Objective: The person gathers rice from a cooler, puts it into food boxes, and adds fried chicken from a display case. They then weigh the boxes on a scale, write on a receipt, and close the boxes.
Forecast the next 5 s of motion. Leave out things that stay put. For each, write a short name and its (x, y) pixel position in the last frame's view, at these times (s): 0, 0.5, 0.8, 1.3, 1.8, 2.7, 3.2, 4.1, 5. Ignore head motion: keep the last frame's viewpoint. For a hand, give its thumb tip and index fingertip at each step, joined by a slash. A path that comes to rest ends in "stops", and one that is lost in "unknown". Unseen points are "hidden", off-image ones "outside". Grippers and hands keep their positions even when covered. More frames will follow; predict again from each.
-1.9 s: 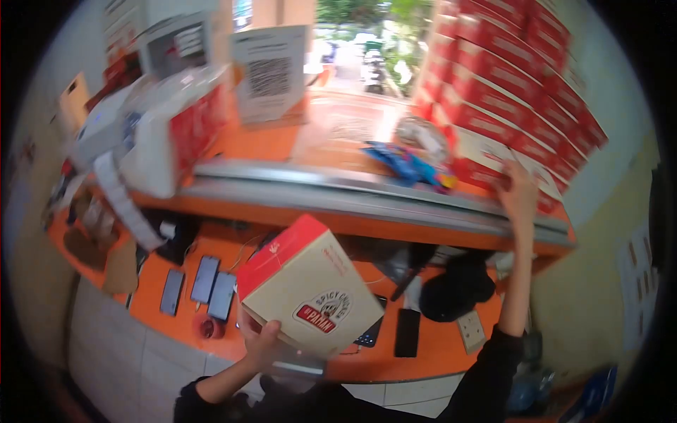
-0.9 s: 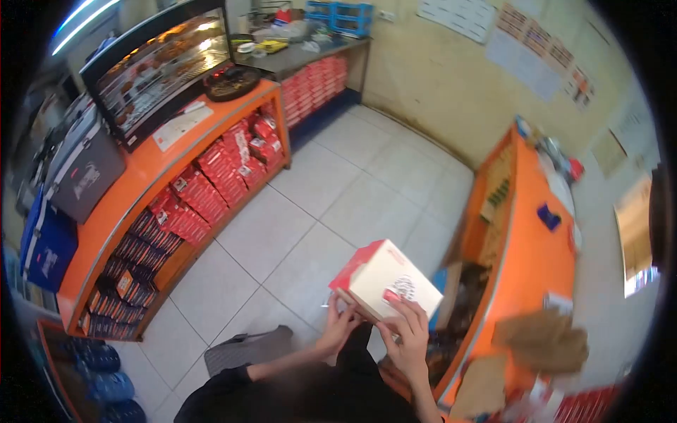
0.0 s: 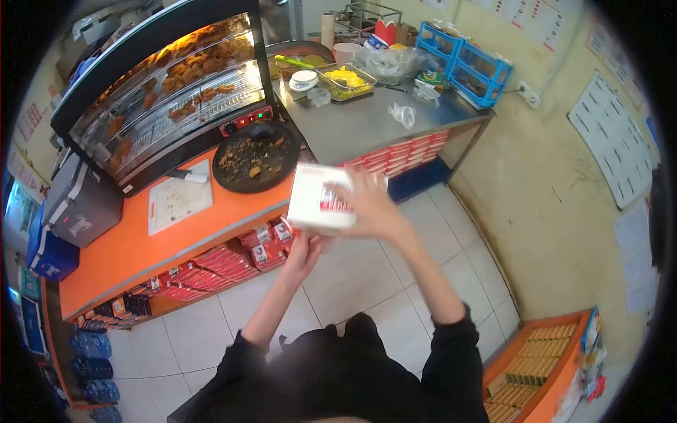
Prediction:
large red and cream food box: (330, 220) (354, 128) (318, 97) (270, 145) (268, 134) stops
small red and cream food box: (326, 197) (343, 104) (373, 66) (351, 118) (332, 112) (188, 183) (181, 188) stops
paper receipt: hidden (358, 139) (331, 136) (314, 165) (312, 136) (139, 298) (86, 312) (29, 253) hidden
left hand: (314, 228)/(322, 223) (352, 133)/(345, 139) (288, 113)/(284, 119) (290, 155)/(297, 163) (331, 132)/(306, 140) (149, 302)/(129, 312) (90, 319)/(78, 318) (35, 256)/(29, 255) unknown
right hand: (344, 231)/(329, 183) (357, 117)/(346, 93) (359, 65)/(339, 64) (349, 124)/(337, 114) (345, 117)/(327, 98) (187, 158)/(182, 155) (88, 306)/(87, 307) (55, 216)/(51, 217) unknown

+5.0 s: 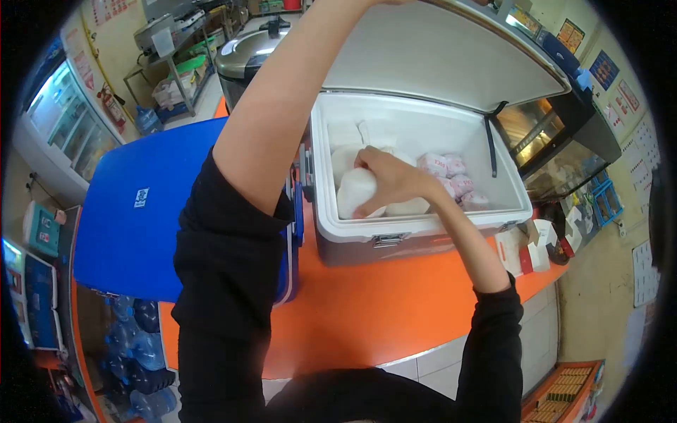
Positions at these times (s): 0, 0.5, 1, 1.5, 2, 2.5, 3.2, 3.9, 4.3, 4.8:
small red and cream food box: (536, 246) (536, 246) (536, 246) (536, 246) (536, 246) (530, 244) (589, 227) (582, 222) stops
paper receipt: hidden hidden hidden (488, 230) (526, 244) (521, 253) (572, 230) (600, 214) (600, 225) (593, 234)
gray cooler lid: hidden hidden hidden (466, 168) (507, 178) stops
wrapped rice ball: hidden hidden hidden (565, 325) (542, 251) (576, 242) (570, 242) stops
wrapped rice ball: (349, 161) (426, 209) (507, 270) (562, 321) (542, 261) (527, 257) (587, 239) (602, 220) hidden hidden

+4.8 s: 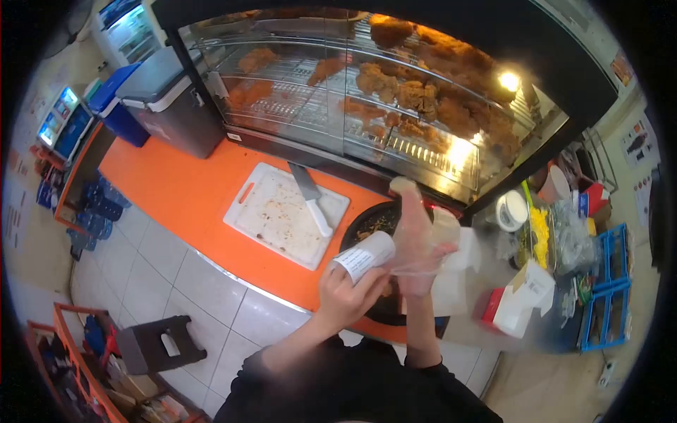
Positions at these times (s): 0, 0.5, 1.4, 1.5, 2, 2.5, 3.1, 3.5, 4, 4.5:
paper receipt: (365, 255) (360, 249) (346, 209) (328, 224) (326, 264) (349, 273) (346, 194) (392, 126) (394, 119) (408, 128)
fried chicken piece: (499, 137) (499, 137) (499, 137) (502, 139) (487, 167) (442, 281) (442, 290) stops
sliding glass door: (423, 106) (434, 116) (394, 119) (394, 119) (394, 119) (394, 119) (394, 119) (382, 112) (369, 100) (375, 98)
left hand: (385, 277)/(384, 271) (371, 282)/(373, 254) (349, 230)/(337, 196) (331, 244)/(316, 212) (327, 282)/(328, 258) (348, 290)/(353, 266) (349, 210)/(348, 192) (413, 145)/(399, 122) (421, 140)/(406, 119) (431, 148)/(419, 123)
right hand: (456, 247)/(417, 202) (492, 165)/(508, 166) (476, 165)/(491, 144) (495, 156)/(506, 134) (487, 187)/(496, 165) (444, 284)/(452, 280) (491, 126)/(498, 113) (482, 122)/(493, 108) (478, 125)/(507, 121) (465, 110)/(462, 98)

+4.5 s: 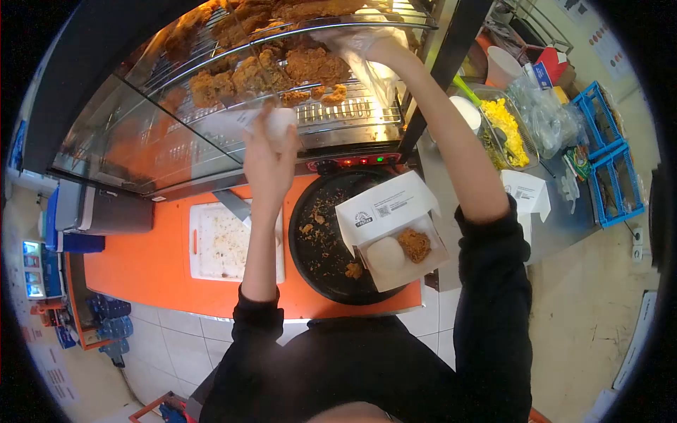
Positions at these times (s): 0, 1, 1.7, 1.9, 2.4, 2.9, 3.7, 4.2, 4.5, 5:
large red and cream food box: (391, 231) (391, 231) (391, 231) (391, 231) (392, 233) (474, 218) (492, 215) (495, 213) (501, 207) (505, 203)
small red and cream food box: (526, 201) (526, 201) (526, 201) (526, 201) (553, 209) (544, 215) stops
paper receipt: (252, 124) (243, 111) (394, 97) (396, 136) (363, 288) (449, 285) (477, 262) (480, 259) (490, 257) (493, 254)
wrapped rice ball: (385, 256) (385, 256) (385, 256) (385, 256) (381, 256) (459, 245) (476, 233) (478, 232) (482, 227) (485, 226)
wrapped rice ball: hidden hidden (495, 235) (495, 235) (533, 227) (540, 225) stops
fried chicken piece: (414, 244) (414, 244) (414, 244) (414, 244) (411, 246) (488, 228) hidden hidden hidden hidden
fried chicken piece: hidden (448, 160) (512, 239) (509, 238) (543, 226) (551, 220) stops
sliding glass door: (212, 111) (204, 111) (319, 102) (395, 112) stops
left hand: (290, 128)/(264, 107) (271, 123)/(233, 89) (410, 122)/(401, 70) (397, 141)/(381, 101) (369, 266)/(355, 271) (445, 266)/(437, 270) (471, 250)/(463, 244) (476, 247)/(465, 238) (484, 243)/(472, 236) (486, 239)/(476, 231)
right hand: (329, 47)/(321, 35) (453, 176)/(458, 134) (523, 234)/(528, 230) (524, 240)/(529, 236) (551, 227)/(551, 226) (593, 147)/(591, 142) (532, 92)/(532, 91) (540, 97)/(540, 92) (545, 92)/(545, 90) (556, 83)/(555, 83)

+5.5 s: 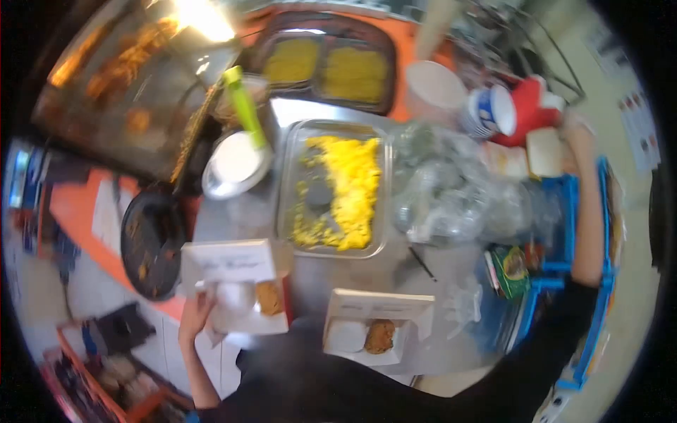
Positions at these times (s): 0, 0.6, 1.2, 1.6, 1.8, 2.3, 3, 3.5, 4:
large red and cream food box: (237, 288) (210, 298) stops
paper receipt: (212, 323) (172, 349) hidden hidden hidden hidden hidden hidden hidden
wrapped rice ball: (236, 297) (258, 290) (279, 282) hidden hidden hidden hidden hidden hidden
fried chicken piece: (269, 297) (260, 303) (251, 309) (251, 309) (251, 309) hidden hidden hidden hidden
orange and green snack box: (544, 151) (198, 393) hidden hidden hidden hidden hidden hidden hidden
white digital kitchen scale: (236, 164) (236, 164) (242, 165) (166, 201) (148, 227) (68, 246) (76, 214) (80, 219) (86, 224)
left hand: (211, 306)/(202, 296) (196, 398)/(183, 358) unknown
right hand: (564, 121)/(566, 118) (190, 411)/(169, 399) (254, 156)/(227, 138) (176, 219)/(162, 171) (144, 255)/(162, 220) (66, 253)/(72, 246) (79, 220)/(74, 207) (83, 219)/(79, 222) (85, 221)/(82, 220)

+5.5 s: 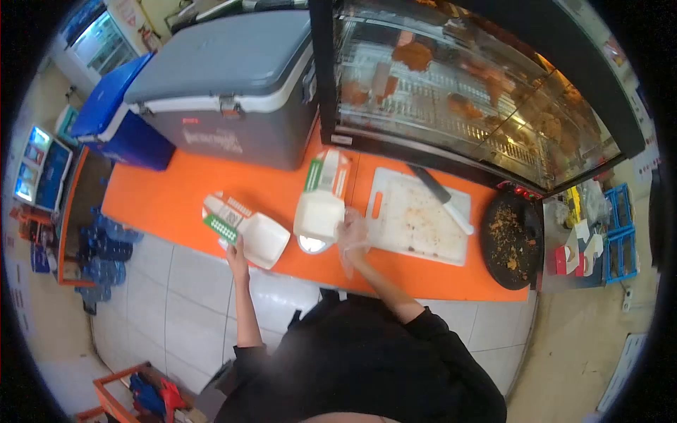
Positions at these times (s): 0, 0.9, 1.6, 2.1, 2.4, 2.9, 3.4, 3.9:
paper receipt: hidden hidden (257, 307) (295, 356) (273, 315) (281, 348) (285, 325) (285, 349)
sliding glass door: (418, 85) (505, 104) (510, 109) (516, 115) (522, 121) stops
handful of small fried chicken bits: hidden hidden hidden hidden hidden (496, 43) (419, 109) (317, 205)
left hand: (239, 238)/(241, 234) (264, 336)/(255, 338) (266, 303)/(254, 301) (298, 350)/(295, 351) (276, 311)/(268, 309) (291, 338)/(286, 339) (286, 321)/(279, 320) (296, 338)/(295, 336)
right hand: (337, 223)/(343, 212) (495, 122)/(492, 114) (486, 34)/(494, 24) (483, 28)/(491, 21) (486, 27)/(494, 22) (485, 32)/(497, 31) (427, 118)/(424, 103) (346, 163)/(352, 150)

